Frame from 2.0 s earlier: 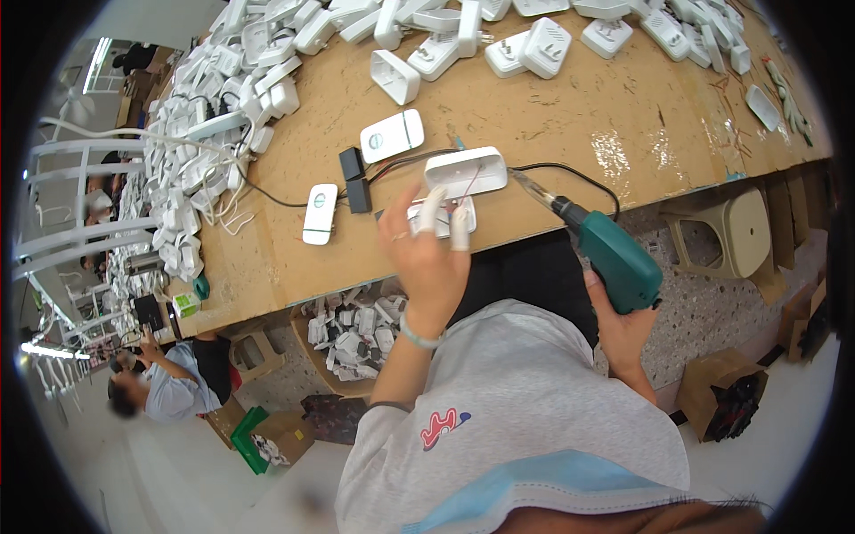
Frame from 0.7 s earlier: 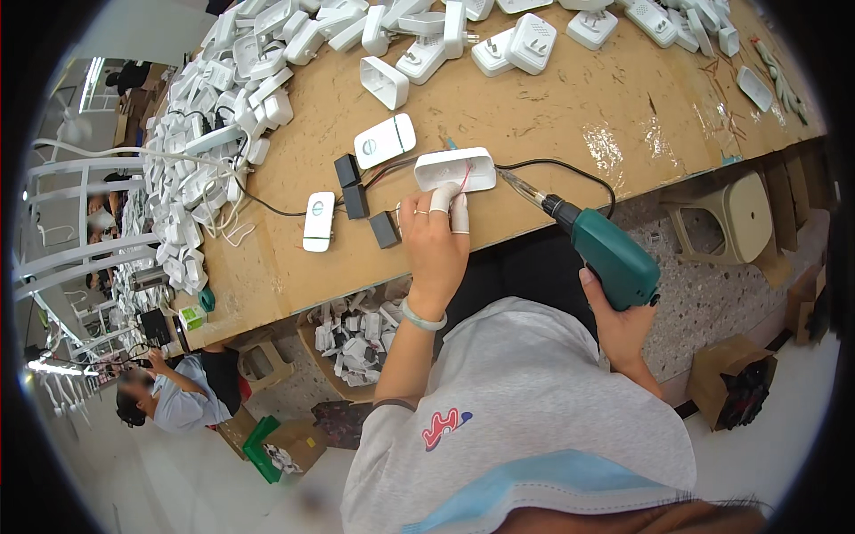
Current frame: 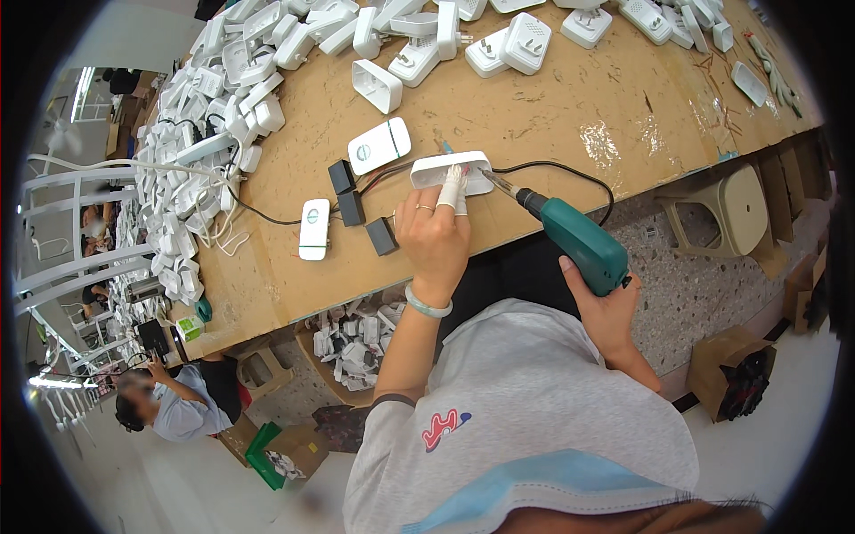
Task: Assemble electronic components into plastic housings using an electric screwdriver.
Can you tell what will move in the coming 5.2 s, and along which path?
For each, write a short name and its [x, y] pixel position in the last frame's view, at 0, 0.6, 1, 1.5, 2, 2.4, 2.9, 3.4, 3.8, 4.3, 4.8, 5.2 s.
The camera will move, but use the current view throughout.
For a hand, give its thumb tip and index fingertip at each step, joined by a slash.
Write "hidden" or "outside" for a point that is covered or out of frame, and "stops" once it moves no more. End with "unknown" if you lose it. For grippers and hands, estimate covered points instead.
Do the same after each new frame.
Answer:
green soldering gun: [580, 240] [566, 232] [560, 228] [561, 229] [562, 229] [569, 233] [608, 246] [643, 246] [645, 242] [627, 231] [639, 223] [673, 237]
white plastic housing shell: [452, 171] [458, 171] [459, 171] [458, 172] [459, 172] [459, 171] [458, 172] [460, 171] [438, 214] hidden hidden hidden
white cover with circuit and black capacitor: [399, 228] [399, 228] [399, 228] [399, 228] [399, 228] [399, 228] [399, 228] [399, 228] [436, 271] hidden hidden hidden
white plastic housing shell: [377, 85] [377, 85] [377, 85] [377, 85] [377, 85] [377, 85] [377, 85] [377, 85] [377, 85] [377, 85] [377, 85] [384, 104]
left hand: [451, 194]/[454, 174] [454, 195]/[452, 184] [454, 195]/[452, 184] [453, 196]/[451, 183] [454, 195]/[451, 189] [454, 194]/[451, 187] [453, 194]/[451, 185] [456, 191]/[450, 179] [430, 226]/[422, 214] [350, 340]/[354, 336] [300, 265]/[281, 262] [407, 111]/[392, 105]
right hand: [565, 262]/[576, 248] [556, 251]/[570, 236] [551, 246]/[565, 231] [553, 249]/[565, 235] [555, 247]/[566, 235] [560, 251]/[572, 238] [582, 266]/[592, 253] [610, 259]/[622, 251] [608, 260]/[622, 245] [593, 251]/[607, 237] [600, 244]/[613, 234] [636, 244]/[649, 229]

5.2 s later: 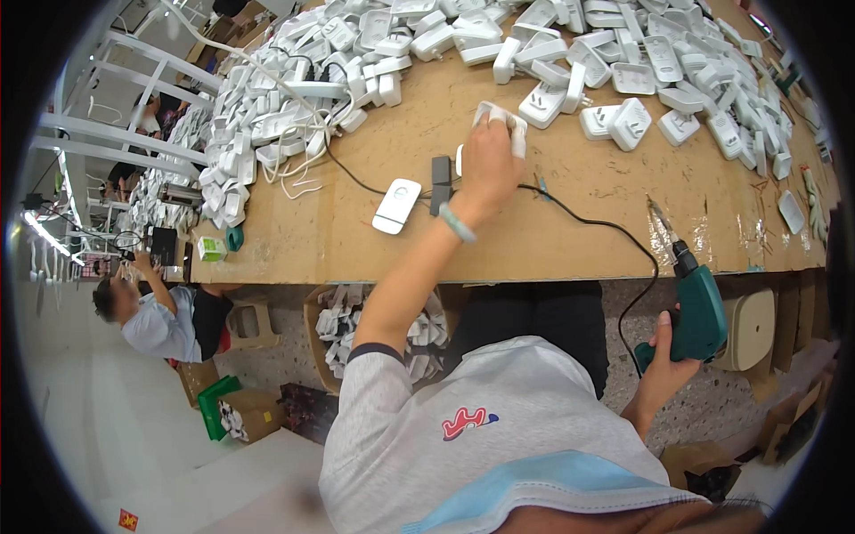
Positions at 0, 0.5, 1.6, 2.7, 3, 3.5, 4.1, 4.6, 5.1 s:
green soldering gun: [697, 314] [688, 305] [678, 291] [609, 314] [590, 309] [571, 290] [564, 283] stops
white plastic housing shell: [501, 125] [489, 236] [498, 235] [494, 233] [485, 224] [496, 230] stops
white cover with circuit and black capacitor: [461, 160] [461, 160] [408, 255] [458, 267] [476, 274] hidden hidden hidden hidden
left hand: [518, 139]/[507, 129] [534, 226]/[522, 221] [407, 268]/[387, 252] [480, 268]/[476, 251] [469, 252]/[464, 240] [475, 248]/[465, 240] [480, 247]/[470, 237] [479, 249]/[471, 238] [478, 255]/[469, 240]
right hand: [667, 312]/[679, 303] [655, 310]/[670, 298] [640, 302]/[655, 288] [587, 330]/[598, 321] [571, 326]/[581, 316] [560, 309]/[569, 296] [555, 300]/[565, 288] stops

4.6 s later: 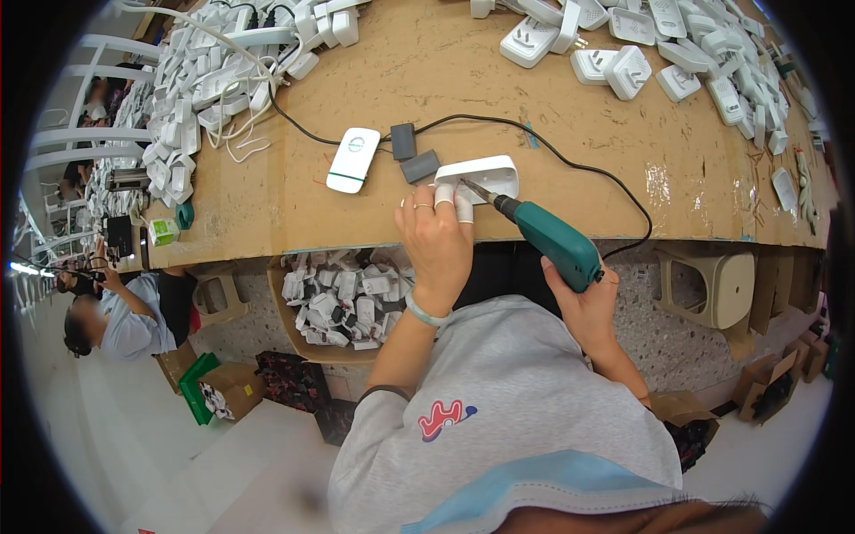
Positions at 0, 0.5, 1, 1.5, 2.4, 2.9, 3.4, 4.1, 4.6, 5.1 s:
green soldering gun: [554, 243] [556, 245] [566, 248] [588, 263] [576, 253] [561, 240] [557, 237] [569, 248] [610, 262] [634, 258]
left hand: [457, 203]/[448, 190] [456, 209]/[446, 193] [459, 204]/[449, 196] [460, 204]/[445, 188] [448, 200]/[443, 184] [454, 192]/[443, 180] [450, 194]/[444, 178] [453, 196]/[446, 179] [455, 195]/[446, 178] [438, 206]/[430, 198]
right hand: [547, 260]/[557, 244] [548, 261]/[559, 247] [553, 268]/[565, 256] [566, 282]/[576, 269] [556, 273]/[567, 261] [545, 260]/[557, 244] [546, 258]/[556, 241] [556, 266]/[568, 252] [582, 280]/[596, 262] [599, 276]/[614, 262]

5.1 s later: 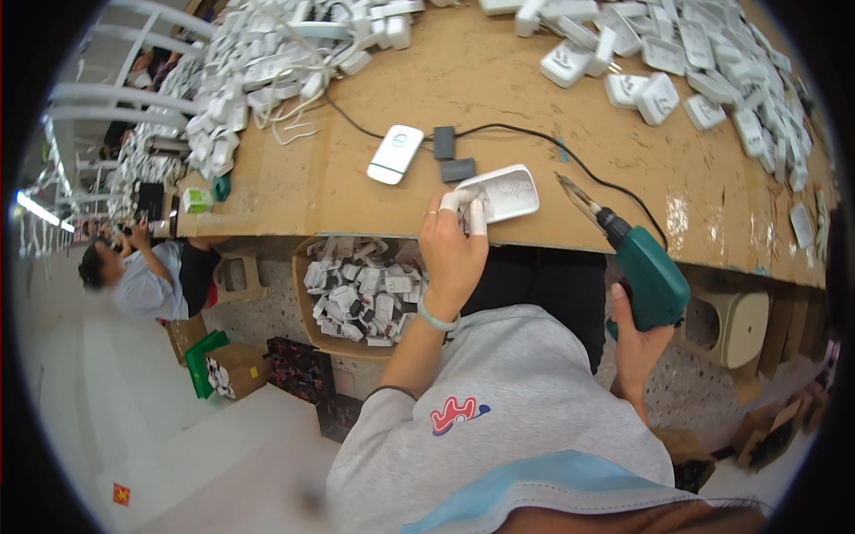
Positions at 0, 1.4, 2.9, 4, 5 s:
green soldering gun: [649, 275] [719, 306] [688, 269] [624, 268] [594, 249]
white plastic housing shell: [566, 61] [578, 85] [533, 170] stops
white cover with circuit and black capacitor: [395, 155] [395, 155] [459, 186] [502, 178] [512, 163]
left hand: [472, 206]/[465, 198] [573, 105]/[547, 90] [445, 232]/[461, 192] [511, 196]/[511, 183] [506, 195]/[503, 181]
right hand: [615, 289]/[630, 278] [693, 300]/[702, 295] [655, 271]/[663, 271] [604, 281]/[614, 270] [583, 264]/[593, 250]

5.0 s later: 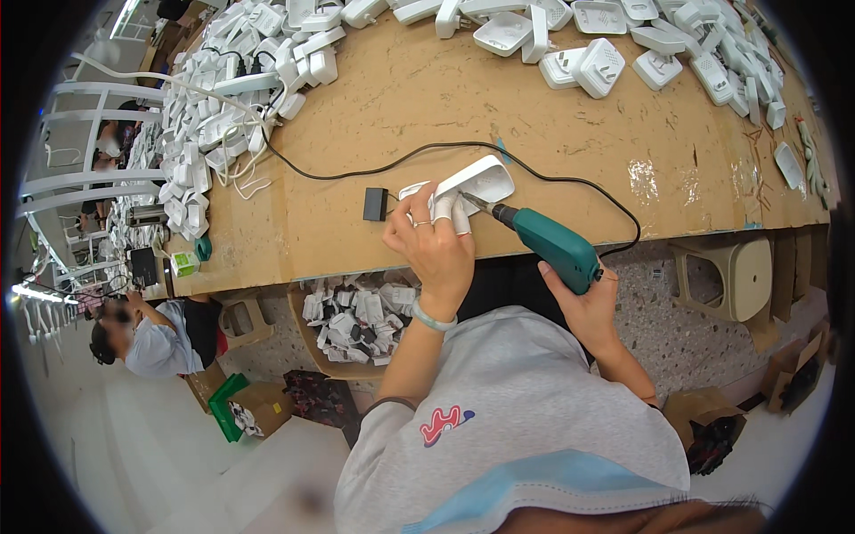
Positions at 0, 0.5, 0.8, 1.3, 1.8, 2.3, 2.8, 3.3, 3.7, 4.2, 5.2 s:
green soldering gun: [554, 247] [553, 247] [552, 248] [562, 250] [584, 261] [602, 266] [600, 267] [584, 257] [562, 244] [554, 242] [576, 253]
left hand: [455, 210]/[448, 197] [457, 210]/[449, 197] [456, 211]/[448, 198] [456, 212]/[449, 200] [454, 211]/[447, 199] [461, 250]/[457, 229] [461, 255]/[457, 235] [450, 210]/[443, 196] [451, 204]/[443, 192] stops
right hand: [545, 265]/[554, 248] [549, 264]/[558, 254] [548, 265]/[558, 256] [554, 267]/[565, 251] [566, 279]/[575, 266] [579, 284]/[588, 271] [577, 284]/[587, 270] [565, 275]/[574, 261] [550, 264]/[560, 245] [545, 261]/[555, 244] [559, 272]/[570, 257]

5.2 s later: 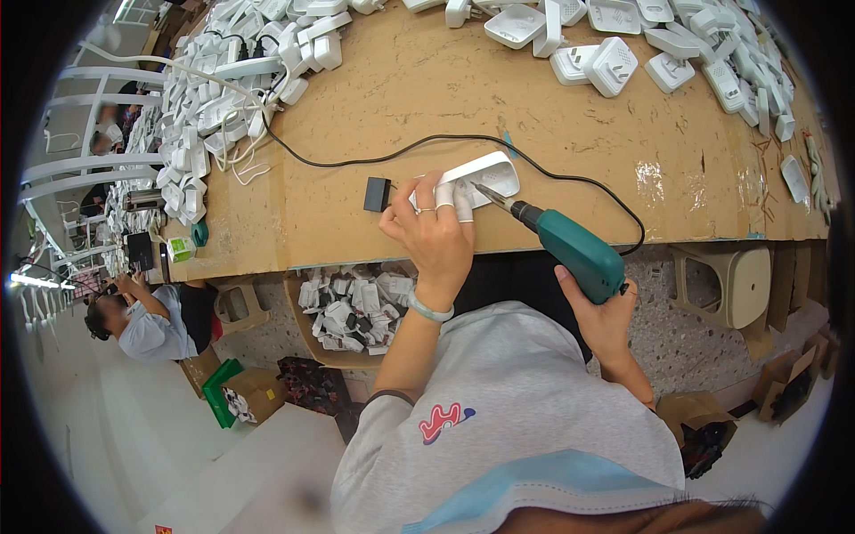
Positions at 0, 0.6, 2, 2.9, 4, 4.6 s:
green soldering gun: [578, 252] [598, 265] [573, 160] [770, 333] [784, 326] [768, 206]
heap of white plastic housings: [628, 21] [628, 21] [628, 21] [693, 0] outside outside
left hand: [456, 196]/[446, 186] [454, 198]/[443, 186] [353, 321]/[349, 324] [671, 68]/[678, 57] [598, 13]/[596, 2] [487, 7]/outside
right hand: [561, 271]/[572, 256] [574, 284]/[587, 268] [563, 192]/[562, 202] [772, 324]/[768, 321] [776, 329]/[780, 314] [756, 192]/[753, 198]

